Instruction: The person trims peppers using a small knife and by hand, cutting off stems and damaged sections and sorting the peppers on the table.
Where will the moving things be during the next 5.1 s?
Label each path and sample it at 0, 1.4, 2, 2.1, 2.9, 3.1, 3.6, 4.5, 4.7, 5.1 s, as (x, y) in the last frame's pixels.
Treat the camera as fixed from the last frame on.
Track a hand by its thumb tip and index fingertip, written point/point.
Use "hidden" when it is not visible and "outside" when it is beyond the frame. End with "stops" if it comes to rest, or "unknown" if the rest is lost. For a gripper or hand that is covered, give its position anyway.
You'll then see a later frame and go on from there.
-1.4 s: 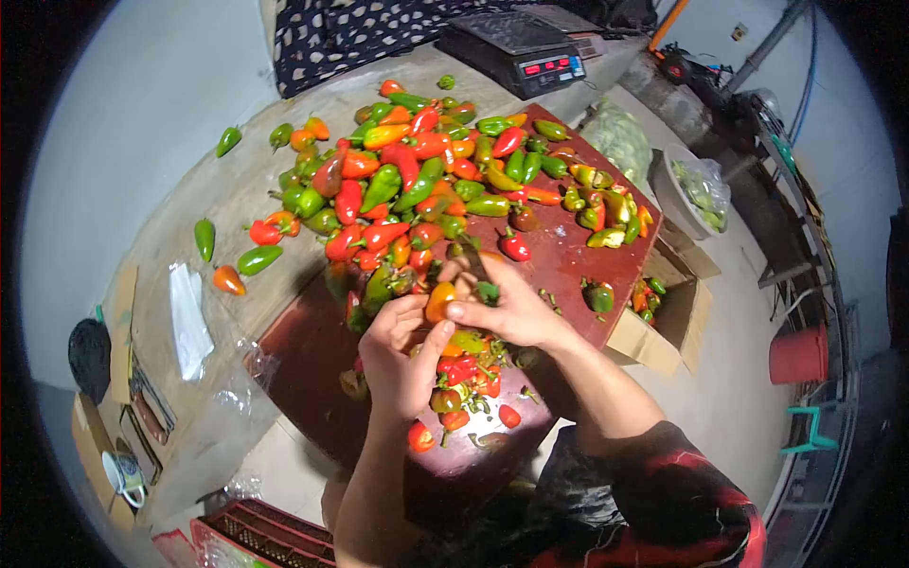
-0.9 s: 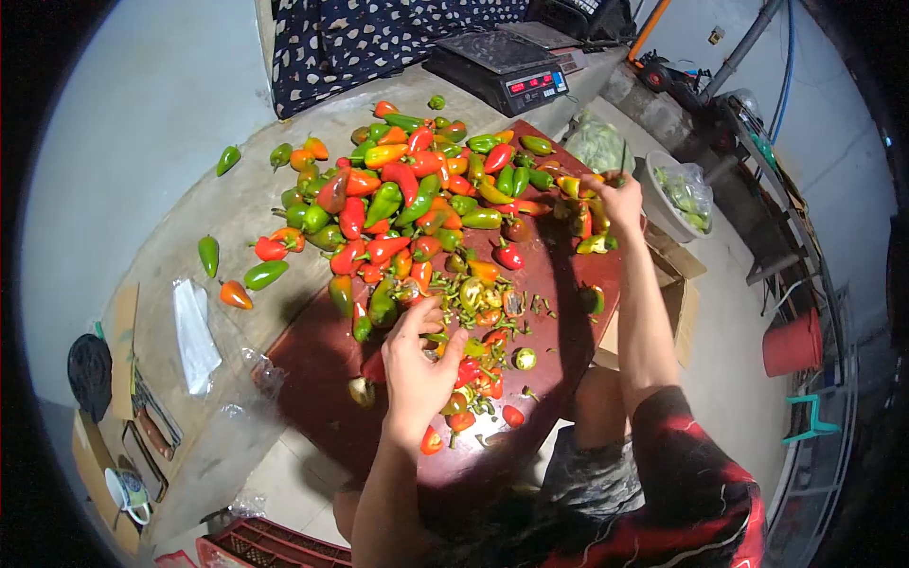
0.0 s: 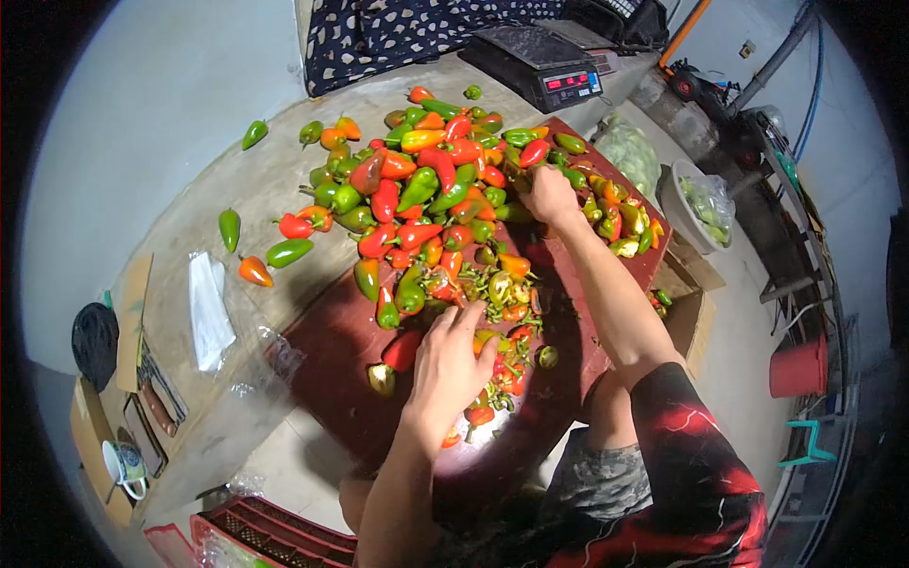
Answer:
small green-handled knife: hidden (529, 239) (527, 260) (526, 264) (522, 300) (543, 280) (493, 329) (518, 267) (546, 267) (495, 323)
long yellow-green pepper: hidden (486, 321) (449, 332) (449, 337) (461, 336) (455, 339) (462, 346) (467, 351) (465, 348) (459, 323)
round red pepper: hidden hidden hidden hidden (477, 310) (472, 311) (481, 315) (491, 329) (489, 327) (471, 309)
left hand: (488, 339)/(475, 306) (471, 310)/(508, 307) (423, 311)/(446, 302) (420, 310)/(448, 304) (499, 316)/(484, 295) (493, 323)/(479, 321) (493, 336)/(480, 310) (502, 340)/(490, 315) (500, 336)/(490, 306) (483, 318)/(461, 283)
right hand: (520, 195)/(532, 179) (535, 256)/(541, 248) (545, 267)/(547, 233) (545, 265)/(548, 232) (483, 328)/(497, 292) (506, 316)/(524, 301) (498, 331)/(508, 320) (520, 270)/(532, 268) (507, 282)/(537, 289) (464, 343)/(461, 293)

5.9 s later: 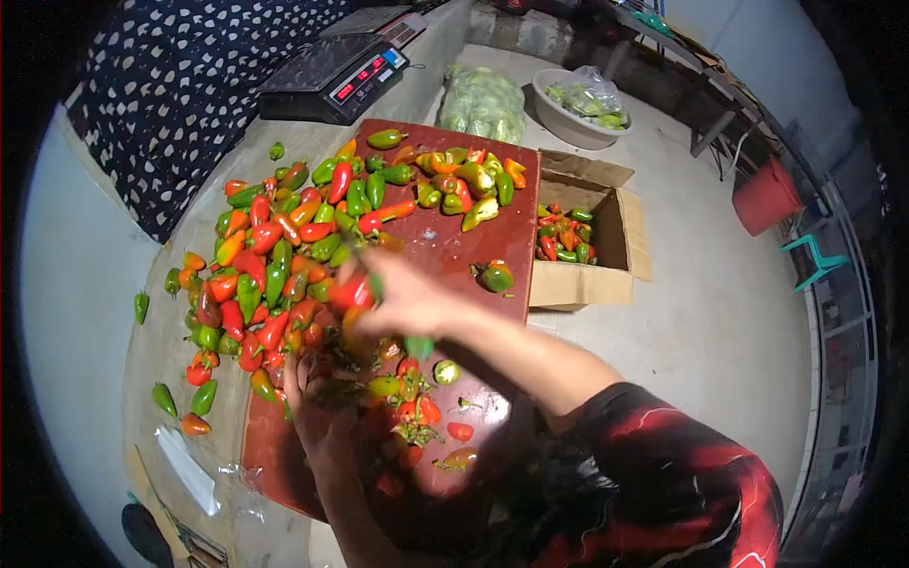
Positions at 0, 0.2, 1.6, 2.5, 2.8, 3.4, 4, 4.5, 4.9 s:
small green-handled knife: (372, 284) hidden (368, 300) (357, 298) (340, 335) (341, 369) (348, 331) (337, 358) (328, 380)
round red pepper: (351, 293) (494, 161) hidden hidden hidden hidden hidden hidden hidden
tapered orange pepper: (365, 305) (365, 305) (365, 305) (341, 345) (329, 377) (320, 380) (313, 408) (262, 393) (265, 409)
left hand: (355, 406)/(291, 351) (343, 416)/(296, 355) (408, 479)/(422, 456) (285, 396)/(293, 381) (319, 392)/(313, 374) (321, 396)/(305, 376) (294, 435)/(301, 392) (248, 413)/(235, 384) (264, 403)/(239, 382)
right hand: (357, 329)/(348, 280) (469, 191)/(492, 145) (386, 316)/(370, 291) (356, 346)/(347, 328) (339, 383)/(324, 364) (338, 377)/(341, 364) (346, 343)/(349, 330) (337, 367)/(336, 351) (338, 400)/(328, 369)

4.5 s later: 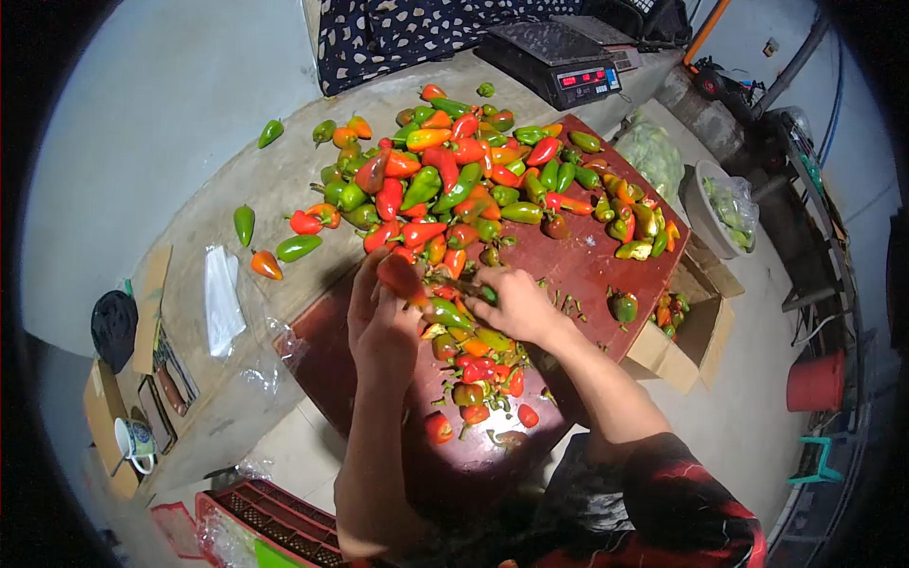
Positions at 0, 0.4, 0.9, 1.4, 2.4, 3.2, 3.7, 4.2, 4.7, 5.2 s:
small green-handled knife: (479, 293) (453, 306) (506, 269) (507, 279) (485, 324) (521, 269) (510, 281) (507, 290) (502, 299) (516, 287)
tapered orange pepper: (401, 278) (387, 294) (405, 308) (428, 317) (443, 339) (443, 343) (443, 337) (448, 331) (443, 330) (437, 324)
green-brown pepper: (449, 314) (441, 311) (472, 280) (460, 287) (470, 310) (473, 321) (473, 319) (470, 306) (466, 304) (459, 297)
left hand: (386, 287)/(384, 252) (406, 288)/(385, 254) (433, 302)/(393, 248) (465, 304)/(451, 274) (481, 326)/(461, 316) (482, 332)/(465, 301) (478, 331)/(466, 293) (475, 316)/(459, 282) (472, 309)/(453, 280) (467, 313)/(453, 273)
right hand: (475, 300)/(479, 286) (452, 328)/(458, 296) (476, 298)/(488, 276) (464, 312)/(474, 288) (496, 308)/(505, 306) (515, 282)/(526, 268) (500, 290)/(515, 283) (487, 334)/(506, 324) (487, 327)/(502, 322) (487, 321)/(497, 312)

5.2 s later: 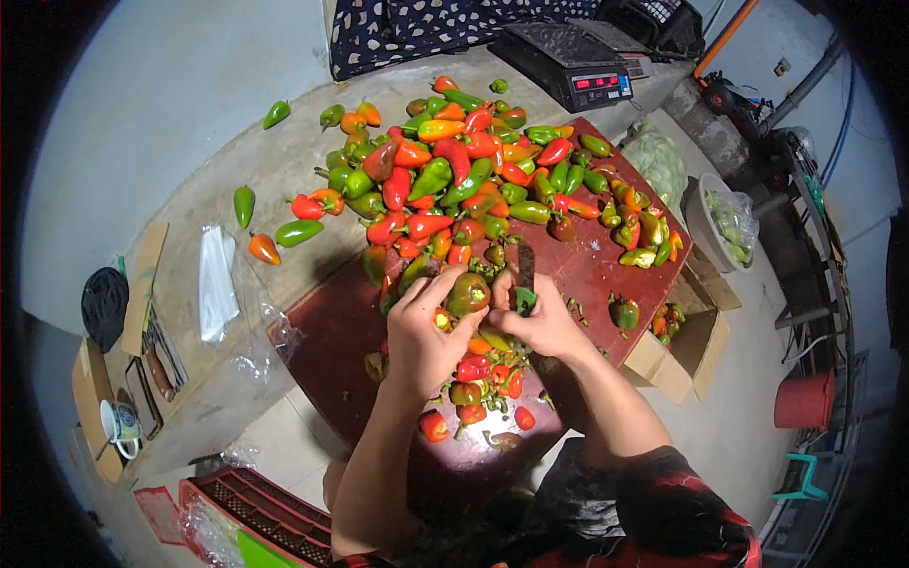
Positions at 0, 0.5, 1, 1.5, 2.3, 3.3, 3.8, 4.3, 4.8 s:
small green-handled knife: (525, 287) (538, 272) (514, 282) (538, 273) (574, 260) (527, 295) (498, 317) (540, 261) (468, 240)
tapered orange pepper: (443, 321) (435, 317) (465, 306) (689, 248) hidden hidden hidden hidden hidden
green-brown pepper: (467, 294) (497, 285) (495, 299) (711, 258) hidden hidden hidden hidden hidden
long red pepper: hidden hidden (402, 342) (402, 342) (402, 342) (455, 312) (458, 316) (442, 317) (392, 312)
left hand: (474, 311)/(463, 268) (447, 287)/(442, 259) (437, 279)/(456, 256) (435, 284)/(443, 255) (383, 310)/(370, 296) (477, 329)/(464, 294) (487, 331)/(467, 297) (471, 327)/(446, 301) (373, 290)/(380, 286)
right hand: (494, 320)/(504, 311) (516, 279)/(495, 264) (462, 330)/(467, 280) (679, 259)/(683, 252) (571, 274)/(579, 236) (482, 315)/(481, 301) (496, 319)/(508, 314) (533, 273)/(545, 266) (474, 250)/(464, 218)

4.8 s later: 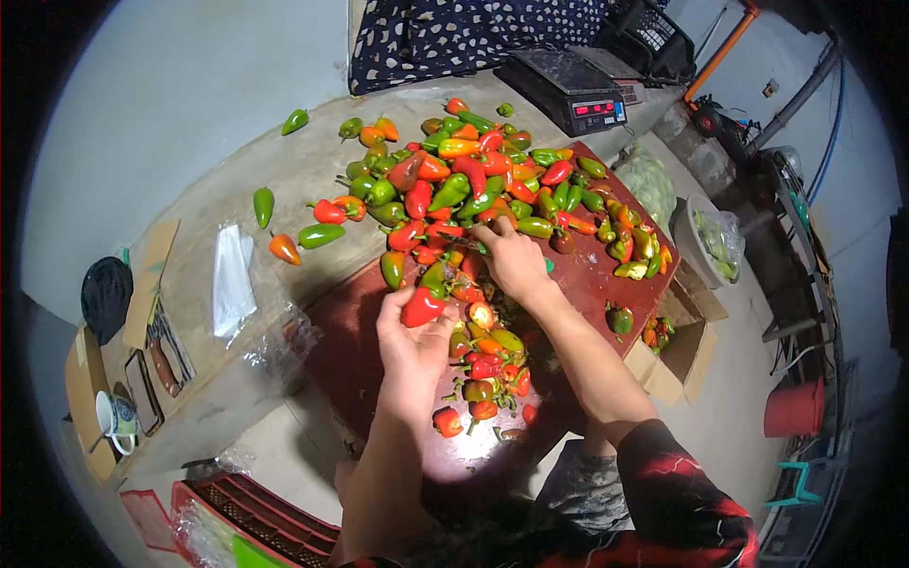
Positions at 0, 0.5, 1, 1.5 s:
small green-handled knife: (483, 248) (546, 282) (549, 281) (542, 301)
long red pepper: (422, 307) (464, 323) (486, 356) (469, 330)
left hand: (405, 286)/(410, 283) (502, 310)/(494, 294) (499, 305)/(516, 315) (508, 317)/(494, 296)
right hand: (488, 258)/(479, 229) (508, 309)/(521, 300) (521, 289)/(524, 312) (530, 309)/(544, 306)

